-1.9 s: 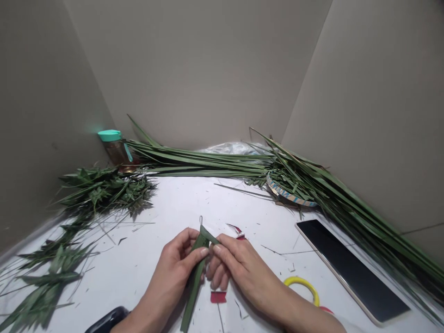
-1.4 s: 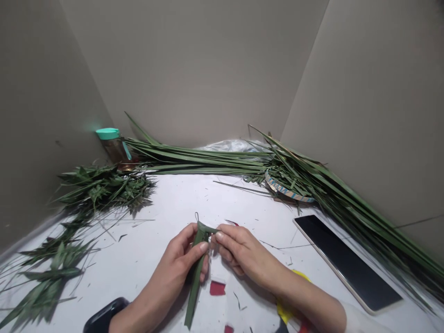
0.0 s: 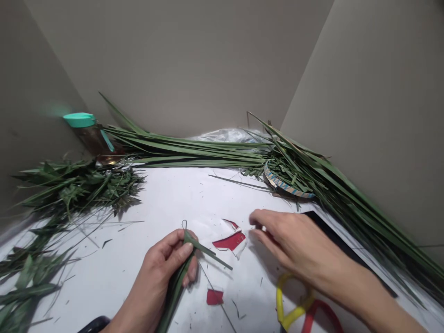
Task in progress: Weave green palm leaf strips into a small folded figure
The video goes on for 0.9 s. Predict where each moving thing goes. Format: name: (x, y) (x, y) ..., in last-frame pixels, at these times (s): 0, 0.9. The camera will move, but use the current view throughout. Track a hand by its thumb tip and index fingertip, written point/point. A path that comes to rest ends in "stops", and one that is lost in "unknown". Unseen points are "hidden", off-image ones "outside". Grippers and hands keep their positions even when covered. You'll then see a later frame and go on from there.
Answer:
left hand: (197, 239)/(197, 252) (203, 248)/(200, 256)
right hand: (255, 230)/(258, 239) (244, 239)/(236, 244)

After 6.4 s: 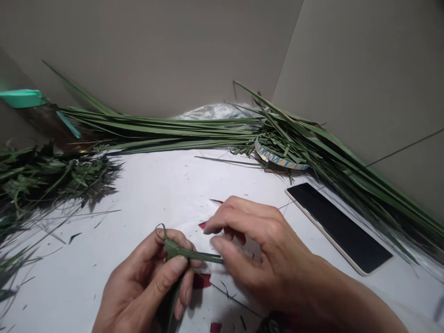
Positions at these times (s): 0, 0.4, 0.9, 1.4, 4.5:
folded green palm leaf figure: hidden (177, 261) (179, 263) (181, 265) (194, 293)
right hand: (218, 238)/(204, 240) (211, 243)/(203, 253) (209, 243)/(208, 253) (210, 243)/(206, 262) (208, 255)/(210, 276)

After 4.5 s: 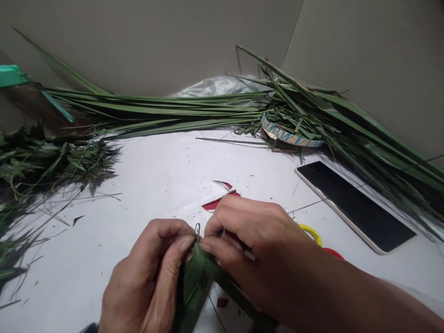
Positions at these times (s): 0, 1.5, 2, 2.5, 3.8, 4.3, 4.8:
folded green palm leaf figure: (198, 272) (193, 253) (190, 248) stops
right hand: (212, 235)/(215, 256) (230, 256)/(220, 277) (224, 237)/(209, 270) (225, 242)/(198, 267) unknown

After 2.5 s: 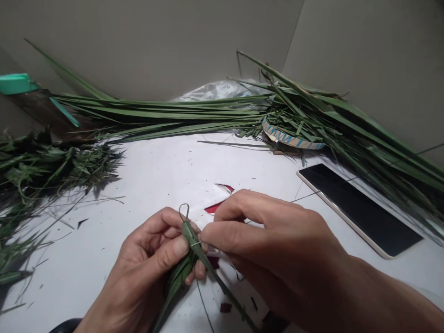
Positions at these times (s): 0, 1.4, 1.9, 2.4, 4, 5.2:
folded green palm leaf figure: (191, 252) (191, 248) (191, 248) (193, 250) (194, 253) (183, 244)
left hand: (197, 234)/(191, 232) (193, 236)/(185, 234) (193, 233)/(185, 231) (198, 236)/(186, 234) (203, 243)/(199, 232) (194, 225)/(189, 227)

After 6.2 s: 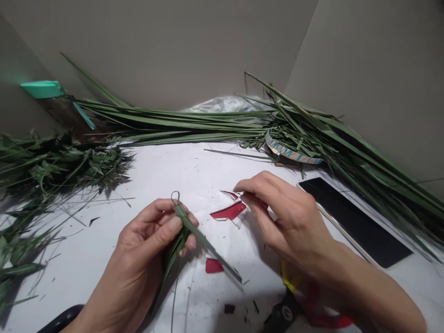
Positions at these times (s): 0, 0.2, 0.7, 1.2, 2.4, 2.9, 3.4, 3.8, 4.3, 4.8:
folded green palm leaf figure: (184, 229) (188, 232) (200, 246) (200, 246) (210, 253) (209, 250) (209, 252) (215, 254) (207, 267) (198, 262)
left hand: (192, 217)/(181, 210) (194, 220)/(185, 214) (203, 241)/(194, 230) (204, 235)/(197, 230) (215, 249)/(218, 244) (221, 251)/(218, 245) (214, 251)/(212, 232) (218, 259)/(230, 229) (200, 250)/(217, 253) (197, 233)/(199, 255)
right hand: (254, 200)/(234, 198) (246, 204)/(231, 205) (225, 235)/(218, 248) (224, 232)/(221, 248) (220, 234)/(222, 246) (220, 243)/(227, 260) (224, 244)/(230, 258) (226, 241)/(226, 254) (215, 246)/(217, 256) (205, 257)/(204, 245)

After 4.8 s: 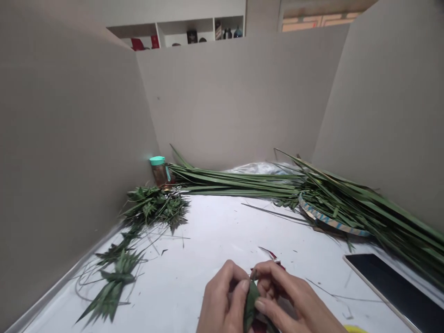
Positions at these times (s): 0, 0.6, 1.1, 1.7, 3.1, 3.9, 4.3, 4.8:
folded green palm leaf figure: (251, 302) (253, 302) (255, 301) (261, 298) (250, 286) (247, 279) (245, 276) (242, 272)
left hand: (251, 274)/(251, 298) (255, 276)/(251, 281) (253, 284)/(263, 293) (266, 294)/(264, 298) (255, 277)/(248, 286) (250, 271)/(243, 277) (247, 265)/(241, 275) (245, 261)/(237, 267)
right hand: (257, 300)/(254, 290) (261, 292)/(256, 278) (264, 299)/(258, 282) (269, 290)/(257, 272) (273, 283)/(274, 296) (276, 289)/(279, 299) (282, 297)/(283, 305) (296, 282)/(295, 290)

